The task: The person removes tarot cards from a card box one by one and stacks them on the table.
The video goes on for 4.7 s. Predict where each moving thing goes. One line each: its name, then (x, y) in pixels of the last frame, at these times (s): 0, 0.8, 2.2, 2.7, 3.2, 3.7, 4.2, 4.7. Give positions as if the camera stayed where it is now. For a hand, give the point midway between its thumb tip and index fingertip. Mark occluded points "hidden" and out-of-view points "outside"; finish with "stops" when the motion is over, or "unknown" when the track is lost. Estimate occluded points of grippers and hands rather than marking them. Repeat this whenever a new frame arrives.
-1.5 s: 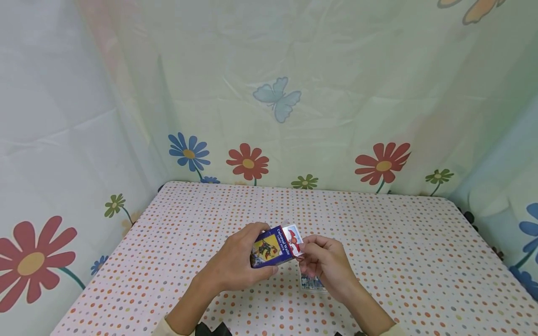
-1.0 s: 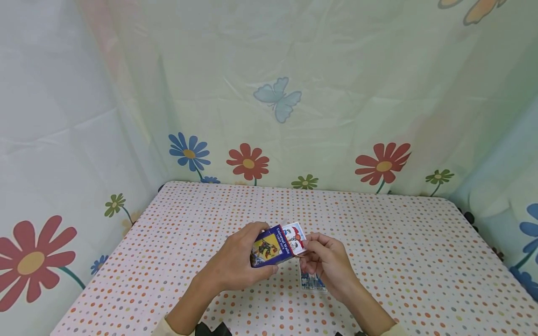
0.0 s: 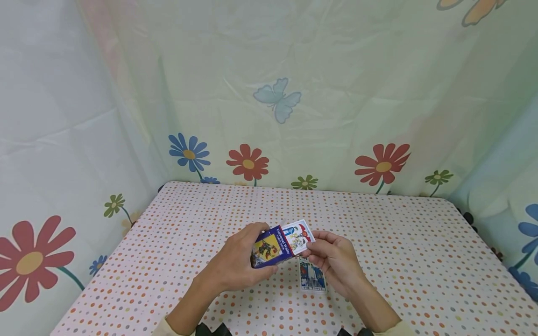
tarot card with red-winged figure and blue-robed person: (298, 237) (304, 234) (315, 245) (315, 252) (312, 262) (311, 266) stops
right hand: (320, 239) (331, 231) (335, 229) (333, 235) (329, 244) (328, 249) (327, 253) (327, 253)

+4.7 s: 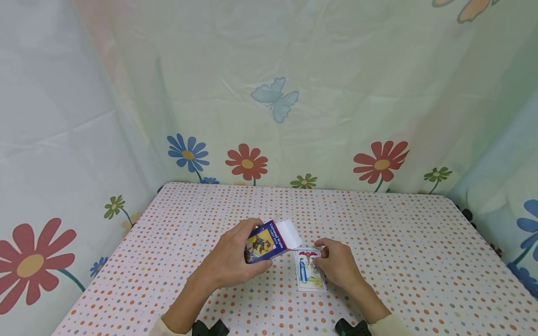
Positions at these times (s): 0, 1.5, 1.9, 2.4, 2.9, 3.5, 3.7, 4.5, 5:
purple tarot card box: (265, 243) (266, 243) (266, 243) (267, 243) (268, 245) (269, 247) (270, 248) (271, 250) (273, 252)
left hand: (280, 242) (281, 243) (280, 243) (281, 243) (282, 244) (284, 247) (285, 248) (287, 249) (288, 252)
right hand: (327, 252) (313, 254) (314, 254) (318, 246) (324, 235) (317, 232) (312, 235) (305, 243) (305, 247)

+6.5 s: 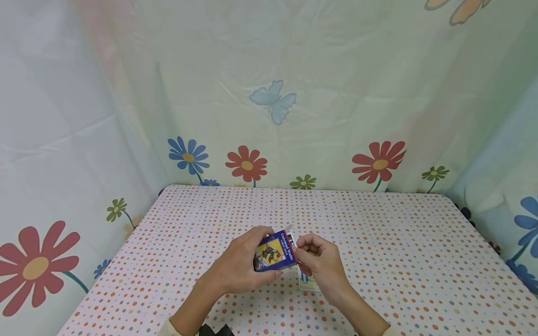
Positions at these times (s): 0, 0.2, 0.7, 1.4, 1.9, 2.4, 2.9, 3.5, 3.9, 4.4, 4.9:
purple tarot card box: (274, 252) (274, 252) (272, 251) (270, 248) (269, 247) (268, 247) (268, 246) stops
black tarot card with yellow pentacles: (292, 243) (292, 243) (293, 243) (294, 240) (294, 239) (299, 235) (301, 234) (305, 233) (308, 232) (309, 237) (315, 242)
left hand: (290, 253) (290, 252) (287, 250) (286, 247) (285, 247) (285, 247) (284, 246) stops
right hand: (308, 249) (307, 247) (307, 247) (311, 246) (313, 245) (321, 239) (325, 236) (330, 234) (333, 231) (334, 229) (339, 228)

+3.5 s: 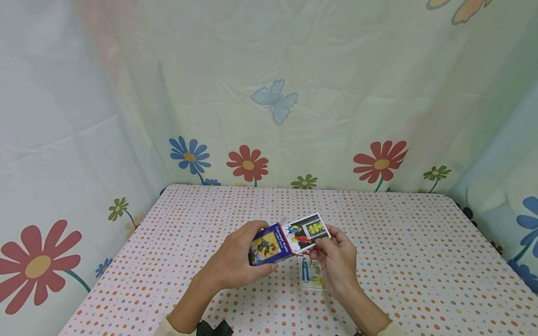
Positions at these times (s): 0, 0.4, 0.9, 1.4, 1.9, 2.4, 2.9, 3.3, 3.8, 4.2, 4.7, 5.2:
black tarot card with yellow pentacles: (306, 232) (310, 231) (310, 236) (316, 242) (314, 253) (313, 263) (312, 266) (312, 267) (312, 268) (310, 273) stops
right hand: (331, 233) (334, 230) (335, 229) (340, 228) (336, 237) (331, 246) (332, 251) (331, 253) (330, 252) (333, 248) (333, 235) (326, 228)

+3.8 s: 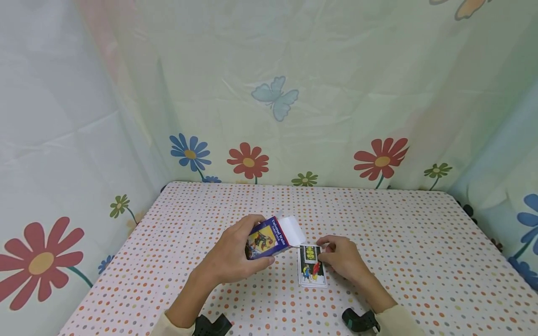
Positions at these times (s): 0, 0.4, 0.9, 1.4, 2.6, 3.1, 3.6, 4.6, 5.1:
purple tarot card box: (267, 239) (268, 240) (269, 240) (269, 241) (270, 243) stops
left hand: (282, 239) (283, 240) (284, 241) (284, 241) (286, 243) (287, 245) stops
right hand: (330, 250) (333, 245) (333, 232) (326, 225) (305, 238) (304, 243) (305, 247) stops

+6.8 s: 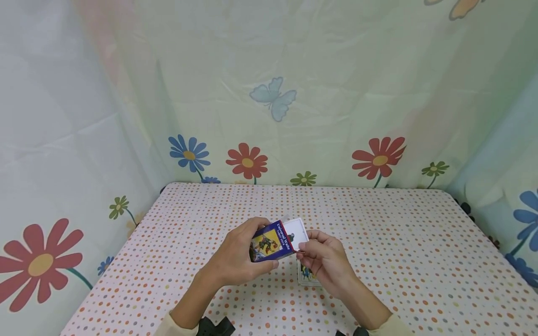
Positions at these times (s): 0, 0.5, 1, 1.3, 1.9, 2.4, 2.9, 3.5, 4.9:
white tarot card with black-cloaked figure: (296, 234) (297, 233) (299, 232) (300, 231) (303, 230) (307, 231) (309, 234) (314, 241) (311, 257)
right hand: (313, 241) (318, 235) (320, 235) (322, 234) (328, 229) (330, 228) (332, 227) (336, 227) (329, 239)

